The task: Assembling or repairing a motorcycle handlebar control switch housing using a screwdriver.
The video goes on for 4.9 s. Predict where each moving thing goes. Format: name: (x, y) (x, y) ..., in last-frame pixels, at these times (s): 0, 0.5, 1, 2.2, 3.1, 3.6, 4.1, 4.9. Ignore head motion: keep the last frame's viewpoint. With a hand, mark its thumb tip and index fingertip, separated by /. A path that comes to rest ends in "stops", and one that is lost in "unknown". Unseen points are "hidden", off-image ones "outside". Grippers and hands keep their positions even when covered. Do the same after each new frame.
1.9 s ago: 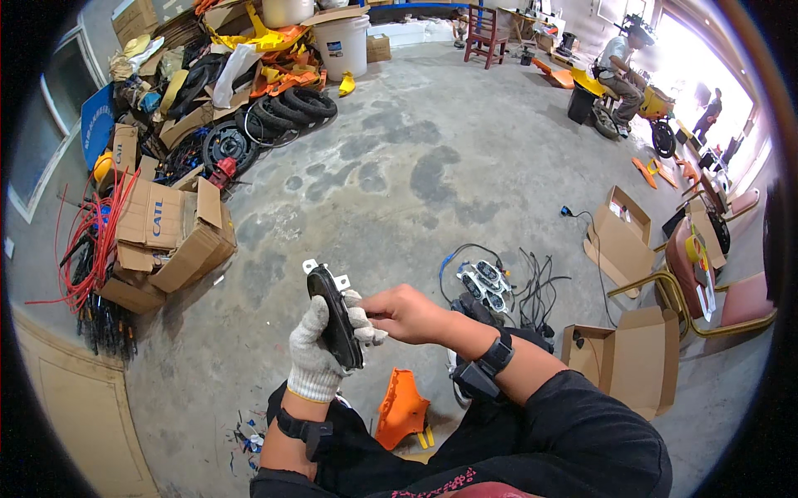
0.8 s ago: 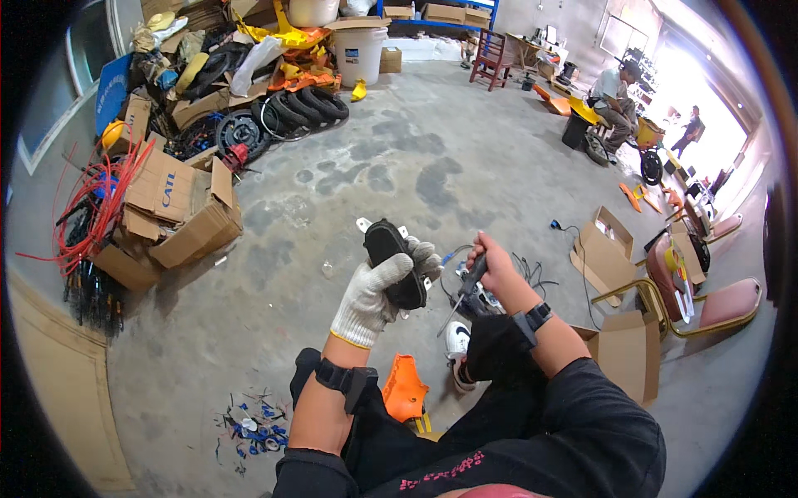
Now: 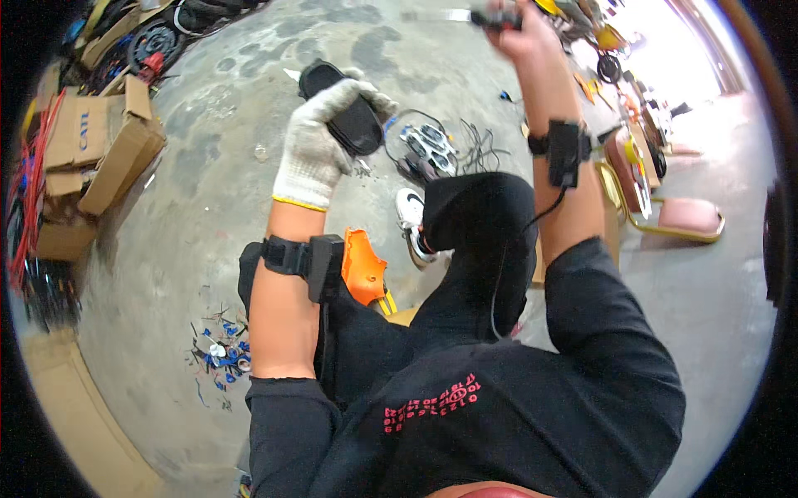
black oval housing with metal bracket and cable: (340, 108) (328, 135) (325, 112) (307, 118) (281, 103) (286, 108) (332, 99) (325, 138)
screwdriver with black and red handle: (471, 17) (396, 86) (379, 97) (417, 136) hidden hidden hidden (378, 141)
left hand: (347, 85)/(358, 75) (325, 102)/(333, 107) (310, 81)/(327, 89) (313, 88)/(308, 92) (299, 75)/(298, 87) (291, 83)/(296, 91) (343, 72)/(343, 76) (347, 122)/(333, 104)
right hand: outside/(506, 3) (430, 48)/(428, 55) (414, 36)/(411, 48) (414, 91)/(412, 104) (371, 188)/(372, 194) (365, 194)/(367, 199) (374, 164)/(372, 170) (358, 85)/(358, 89)

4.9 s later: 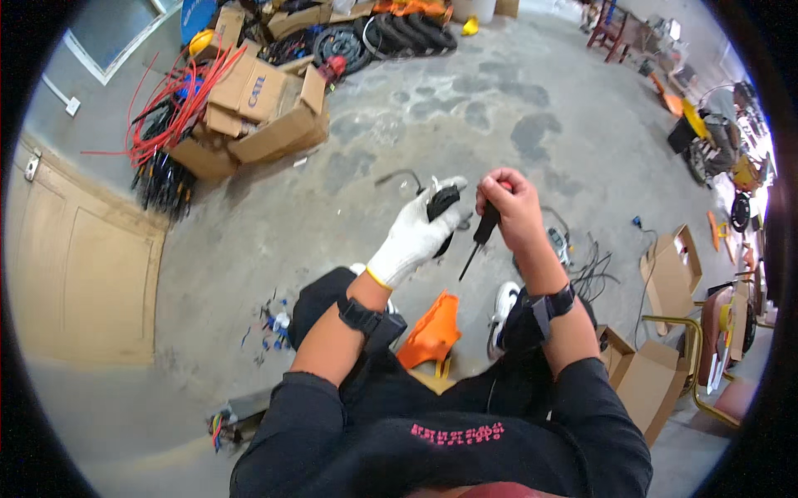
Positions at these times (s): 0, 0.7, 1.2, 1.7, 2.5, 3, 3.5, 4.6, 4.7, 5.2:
black oval housing with metal bracket and cable: (443, 214) (475, 193) (483, 176) (476, 183) (478, 190) (477, 195) stops
screwdriver with black and red handle: (483, 234) (505, 204) (505, 187) (496, 206) (500, 221) (502, 230) (499, 231) hidden hidden (506, 224)
left hand: (463, 209)/(460, 188) (498, 188)/(491, 165) (503, 179)/(495, 151) (497, 192)/(492, 159) (474, 203)/(489, 168) (468, 208)/(482, 170) stops
right hand: (483, 182)/(484, 184) (494, 172)/(496, 172) (494, 166)/(498, 164) (489, 171)/(493, 171) (490, 176)/(493, 182) (491, 183)/(489, 189) stops

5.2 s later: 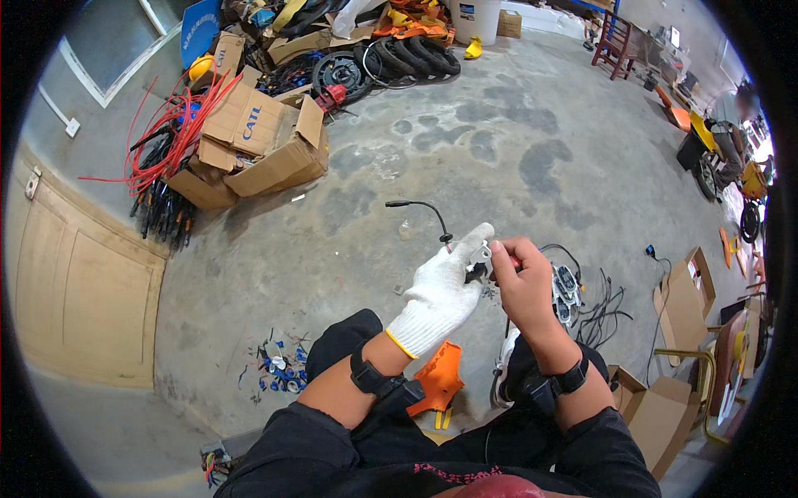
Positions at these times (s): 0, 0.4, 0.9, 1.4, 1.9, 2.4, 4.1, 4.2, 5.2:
black oval housing with metal bracket and cable: (478, 264) (471, 259) (471, 250) (472, 249) (478, 262) (479, 261) (471, 260) (470, 260) (448, 273)
screwdriver with black and red handle: (511, 293) (511, 283) (506, 285) (502, 286) (509, 296) (513, 274) (500, 297) (501, 297) (545, 227)
left hand: (471, 273)/(483, 233) (469, 268)/(476, 225) (470, 262)/(483, 214) (467, 261)/(475, 220) (472, 273)/(488, 221) (473, 268)/(489, 225) (476, 267)/(487, 225) (480, 265)/(487, 225) (406, 204)/(460, 222)
right hand: (493, 247)/(495, 250) (488, 241)/(490, 244) (487, 227)/(490, 233) (485, 231)/(483, 236) (494, 241)/(492, 245) (496, 241)/(497, 243) (489, 241)/(486, 244) (489, 239)/(485, 243) (593, 196)/(591, 189)

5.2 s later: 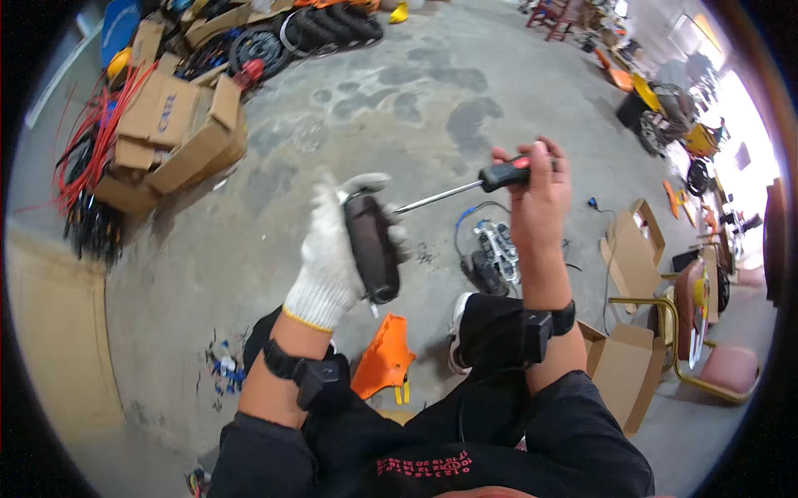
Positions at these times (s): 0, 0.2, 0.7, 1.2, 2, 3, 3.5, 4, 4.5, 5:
black oval housing with metal bracket and cable: (372, 247) (383, 251) (385, 252) (387, 253) (369, 240) (374, 237) (377, 243) (364, 213) (340, 209) (338, 209)
screwdriver with black and red handle: (480, 183) (479, 178) (485, 175) (481, 179) (475, 181) (475, 181) (473, 181) (463, 184) (433, 190) (429, 193)
left hand: (314, 173)/(379, 186) (340, 171)/(397, 190) (349, 173)/(398, 193) (358, 171)/(404, 194) (395, 216)/(382, 188) (401, 217)/(391, 188) (401, 220)/(392, 191) (387, 219)/(381, 189) (354, 213)/(352, 182) (352, 214)/(354, 188)
right hand: (534, 146)/(530, 140) (540, 148)/(545, 144) (551, 149)/(553, 145) (544, 148)/(547, 145) (546, 155)/(539, 151) (547, 157)/(539, 153) (548, 157)/(541, 155) (536, 162)/(528, 162) (490, 174)/(478, 182) (494, 170)/(469, 198)

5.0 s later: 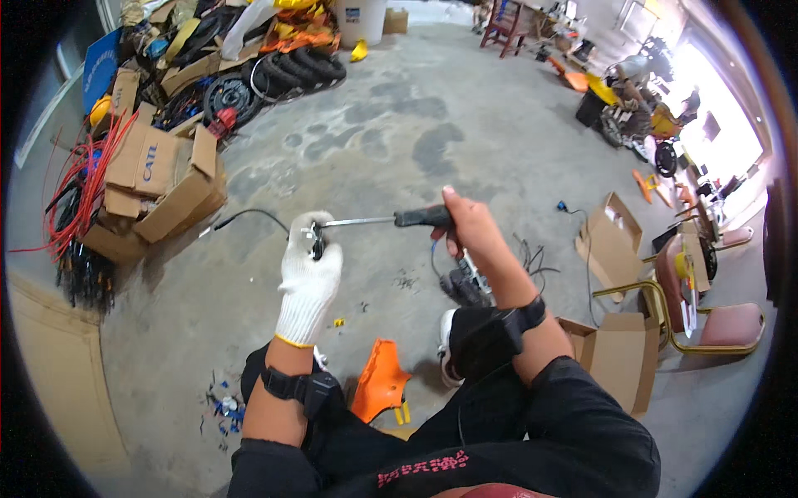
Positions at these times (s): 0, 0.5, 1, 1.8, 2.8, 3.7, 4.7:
black oval housing with metal bracket and cable: (317, 242) (325, 255) (308, 265) (301, 270) (299, 239) (293, 253) (305, 245)
screwdriver with black and red handle: (394, 219) (403, 232) (386, 242) (391, 235) (377, 213) (371, 228) (379, 217)
left hand: (329, 244)/(328, 222) (329, 264)/(330, 240) (322, 278)/(316, 252) (320, 278)/(314, 252) (310, 246)/(308, 220) (311, 259)/(310, 233) (320, 255)/(315, 229)
right hand: (448, 190)/(430, 218) (452, 215)/(447, 225) (440, 237)/(437, 224) (451, 212)/(440, 212) (417, 196)/(409, 204) (422, 208)/(423, 210) (428, 204)/(430, 204)

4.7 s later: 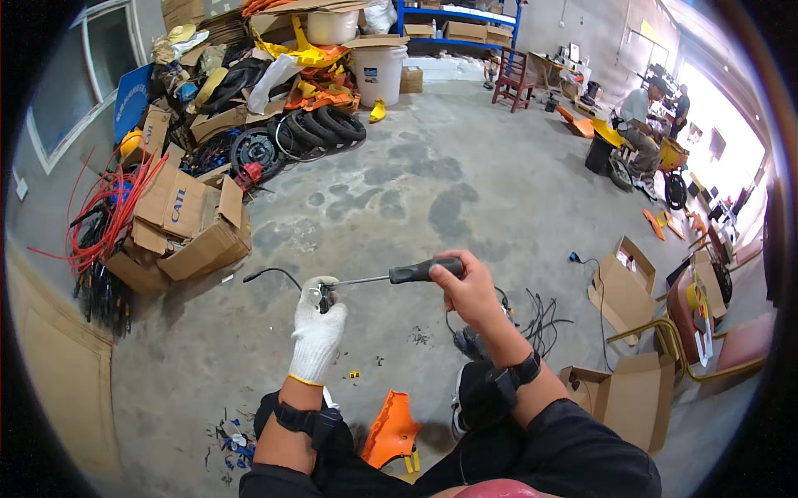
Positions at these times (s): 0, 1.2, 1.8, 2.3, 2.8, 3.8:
right hand: (435, 265)/(438, 265) (443, 265)/(438, 261) (450, 260)/(448, 251) (458, 250)/(450, 251) (455, 258)/(451, 244) (449, 261)/(446, 250)

